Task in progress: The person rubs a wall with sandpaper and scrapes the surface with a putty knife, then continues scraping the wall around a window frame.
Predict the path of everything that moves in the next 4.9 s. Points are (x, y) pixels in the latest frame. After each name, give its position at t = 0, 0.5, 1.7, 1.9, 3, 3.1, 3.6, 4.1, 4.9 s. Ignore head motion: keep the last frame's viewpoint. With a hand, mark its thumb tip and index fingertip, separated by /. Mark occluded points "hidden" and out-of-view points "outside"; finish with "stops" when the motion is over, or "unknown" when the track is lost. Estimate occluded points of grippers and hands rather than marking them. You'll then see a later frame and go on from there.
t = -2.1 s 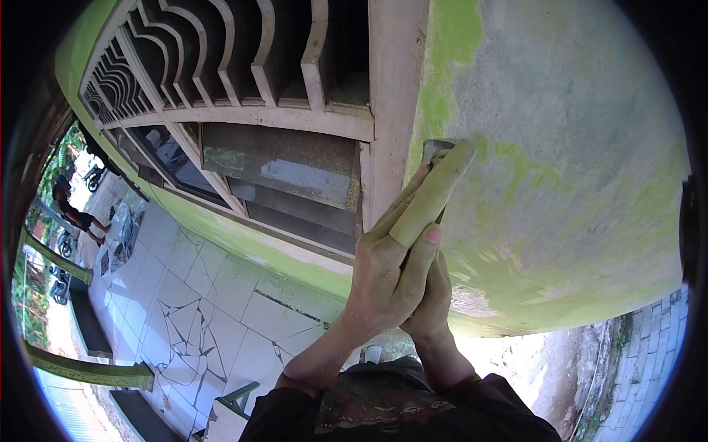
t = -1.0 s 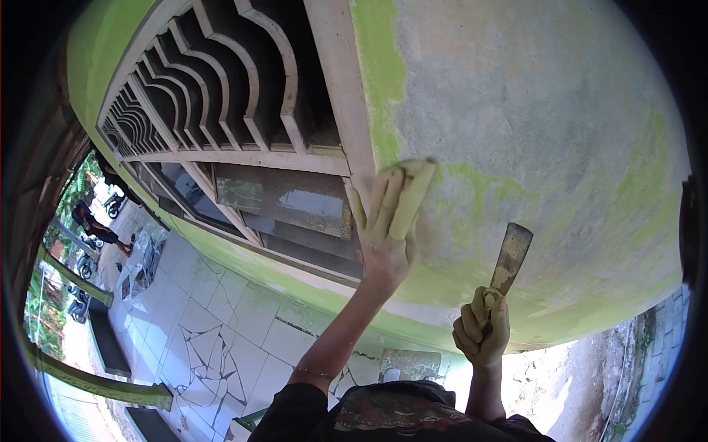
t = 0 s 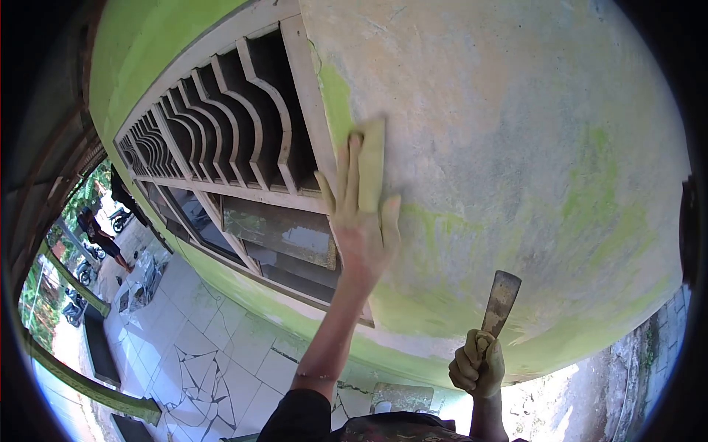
folded yellowish sandpaper: (372, 164) (363, 118) (572, 39) (592, 15) hidden hidden hidden hidden hidden
metal putty knife: (496, 316) (494, 332) (603, 91) (620, 60) hidden hidden hidden hidden hidden
left hand: (393, 190)/(370, 149) (382, 152)/(361, 108) (566, 70)/(584, 17) unknown
right hand: (501, 338)/(475, 362) (501, 351)/(474, 376) (627, 125)/(597, 77) (635, 73)/(613, 31) unknown

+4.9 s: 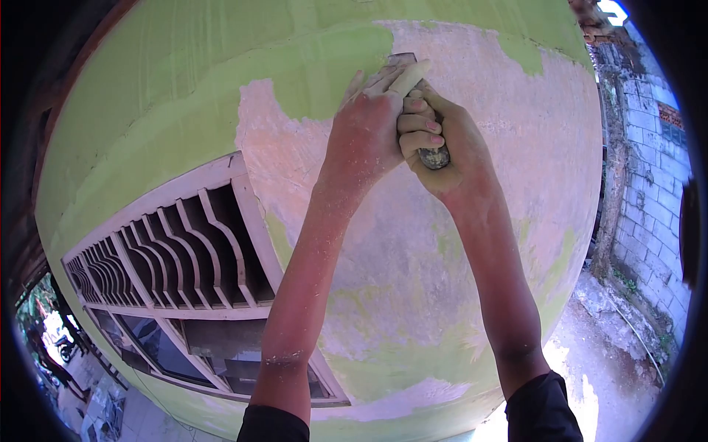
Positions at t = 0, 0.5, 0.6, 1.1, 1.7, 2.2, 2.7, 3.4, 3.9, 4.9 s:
folded yellowish sandpaper: (408, 78) (404, 65) (406, 73) (404, 71) (405, 52) (405, 53) (409, 54) (408, 41) (401, 48) (392, 49)
metal putty knife: (418, 96) (413, 82) (417, 90) (415, 86) (415, 70) (416, 70) (420, 71) (419, 57) (412, 64) (403, 63)
left hand: (440, 133)/(422, 72) (435, 121)/(418, 64) (436, 123)/(419, 69) (434, 118)/(416, 70) (434, 103)/(410, 69) (439, 98)/(414, 63) (432, 94)/(416, 51) (440, 85)/(420, 43) (447, 104)/(414, 54) (428, 87)/(409, 48)
right hand: (423, 103)/(426, 102) (417, 86)/(420, 87) (417, 84)/(420, 86) (420, 81)/(424, 87) (420, 68)/(421, 76) (415, 61)/(418, 68) (423, 64)/(425, 72) (427, 56)/(430, 65) (421, 64)/(419, 73) (408, 59)/(407, 65)

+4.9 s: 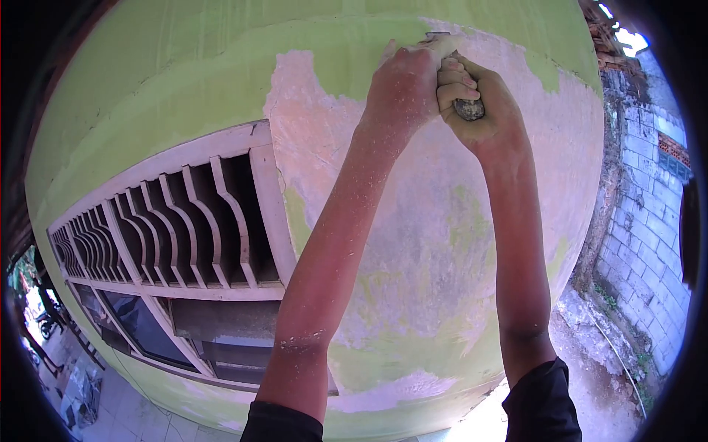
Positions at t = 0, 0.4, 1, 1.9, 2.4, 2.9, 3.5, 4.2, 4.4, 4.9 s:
left hand: (472, 88)/(458, 50) (474, 90)/(452, 63) (461, 85)/(455, 47) (472, 89)/(461, 50) (476, 83)/(455, 59) (478, 77)/(462, 46) (484, 84)/(457, 52) (459, 67)/(452, 58) (452, 71)/(448, 48) (466, 70)/(449, 54)

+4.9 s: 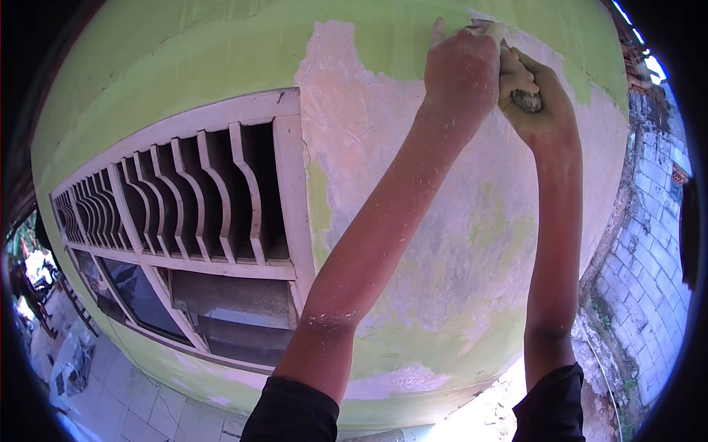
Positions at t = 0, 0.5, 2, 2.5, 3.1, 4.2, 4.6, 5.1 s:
folded yellowish sandpaper: (496, 33) (497, 39) (594, 157) (596, 131) (593, 124) (597, 117) (594, 118) (592, 122)
metal putty knife: (506, 51) (508, 56) (601, 162) (601, 154) (600, 146) (605, 133) (602, 137) (600, 143)
left hand: (510, 68)/(495, 50) (525, 77)/(503, 48) (574, 159)/(608, 153) (592, 143)/(602, 125) (587, 134)/(593, 126) (588, 124)/(589, 118) (584, 123)/(586, 119) (586, 124)/(592, 118)
right hand: (509, 47)/(512, 50) (510, 51)/(517, 55) (603, 177)/(602, 156) (606, 160)/(599, 145) (606, 155)/(601, 151) (604, 141)/(603, 133) (602, 139)/(600, 134) (603, 145)/(597, 142)

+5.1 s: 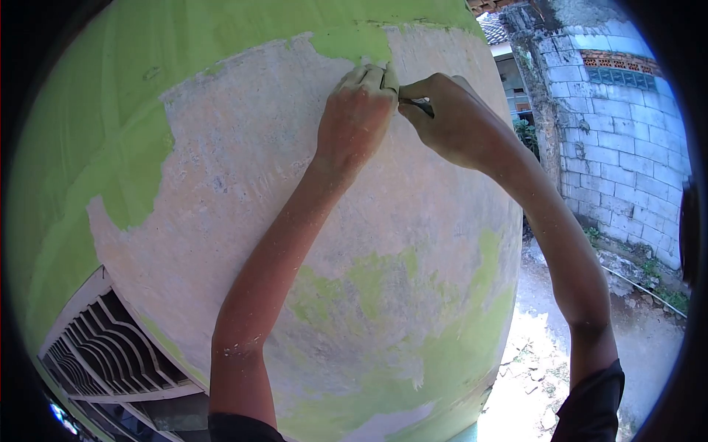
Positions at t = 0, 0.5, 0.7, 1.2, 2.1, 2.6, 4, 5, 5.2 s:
folded yellowish sandpaper: (389, 77) (396, 69) (394, 69) (392, 74) (360, 140) (356, 105) hidden hidden hidden
metal putty knife: (406, 99) (416, 95) (410, 98) (406, 95) (400, 92) (403, 93) (426, 81) (410, 87) (403, 88)
left hand: (383, 87)/(385, 73) (392, 95)/(391, 68) (395, 88)/(393, 58) (392, 98)/(392, 63) (384, 142)/(381, 132) (386, 92)/(364, 83) (389, 87)/(388, 87) (383, 94)/(381, 94) (380, 91)/(379, 91)
right hand: (409, 99)/(406, 100) (419, 105)/(418, 110) (415, 103)/(417, 108) (420, 107)/(412, 105) (402, 124)/(400, 95) (422, 119)/(407, 99) (440, 94)/(428, 87) (414, 97)/(411, 86) (409, 97)/(406, 85)

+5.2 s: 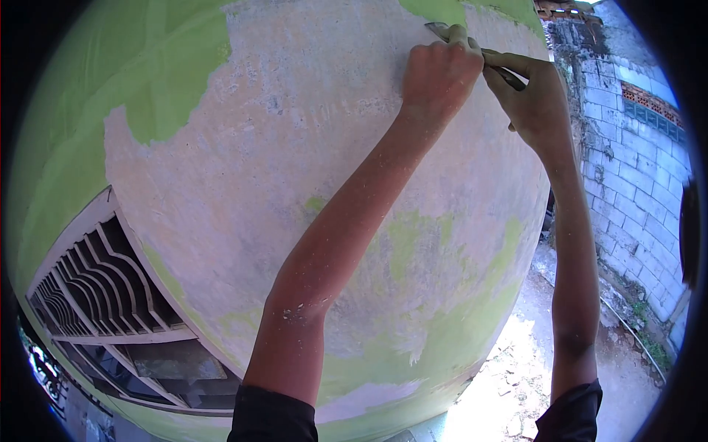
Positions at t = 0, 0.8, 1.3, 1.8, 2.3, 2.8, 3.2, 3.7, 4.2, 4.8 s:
metal putty knife: (487, 61) (478, 44) (482, 45) (466, 40) (462, 41) (459, 39) (460, 33) (447, 23) (446, 13) (470, 40)
left hand: (457, 58)/(456, 57) (445, 49)/(444, 50) (441, 44)/(439, 42) (433, 38)/(433, 38) (428, 41)/(426, 41) (435, 44)/(435, 44) (428, 35)/(426, 35) (423, 26)/(423, 27) (423, 25)/(422, 30) (440, 35)/(439, 37)
right hand: (493, 70)/(488, 59) (486, 57)/(479, 48) (490, 55)/(480, 49) (481, 46)/(471, 39) (473, 41)/(465, 38) (469, 42)/(462, 35) (466, 35)/(461, 28) (455, 25)/(451, 20) (456, 23)/(449, 16) (480, 36)/(474, 29)

